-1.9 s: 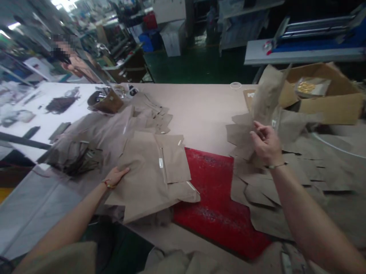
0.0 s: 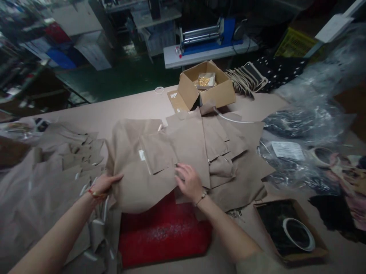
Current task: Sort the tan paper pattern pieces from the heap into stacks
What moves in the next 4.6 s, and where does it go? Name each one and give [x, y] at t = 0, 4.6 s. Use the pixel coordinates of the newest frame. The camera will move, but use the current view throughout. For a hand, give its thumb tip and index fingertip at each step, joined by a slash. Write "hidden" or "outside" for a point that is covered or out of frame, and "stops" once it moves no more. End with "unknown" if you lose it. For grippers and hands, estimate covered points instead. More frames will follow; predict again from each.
right hand: [175, 178]/[173, 170] [218, 166]/[231, 159]

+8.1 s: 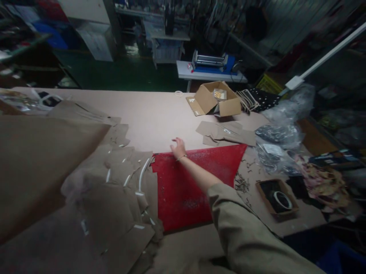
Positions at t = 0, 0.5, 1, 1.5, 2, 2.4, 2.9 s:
tan pattern piece with pocket and white label: [227, 134] [186, 162] [115, 210] outside outside outside outside

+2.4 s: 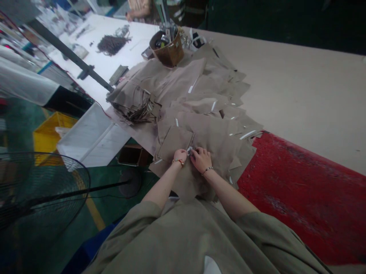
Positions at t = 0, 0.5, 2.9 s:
tan pattern piece with pocket and white label: [189, 148] [189, 149] [156, 128]
left hand: [186, 153]/[187, 154] [188, 154]/[188, 155] [149, 123]/[149, 116]
right hand: [192, 157]/[192, 150] [191, 157]/[190, 150] [203, 122]/[203, 116]

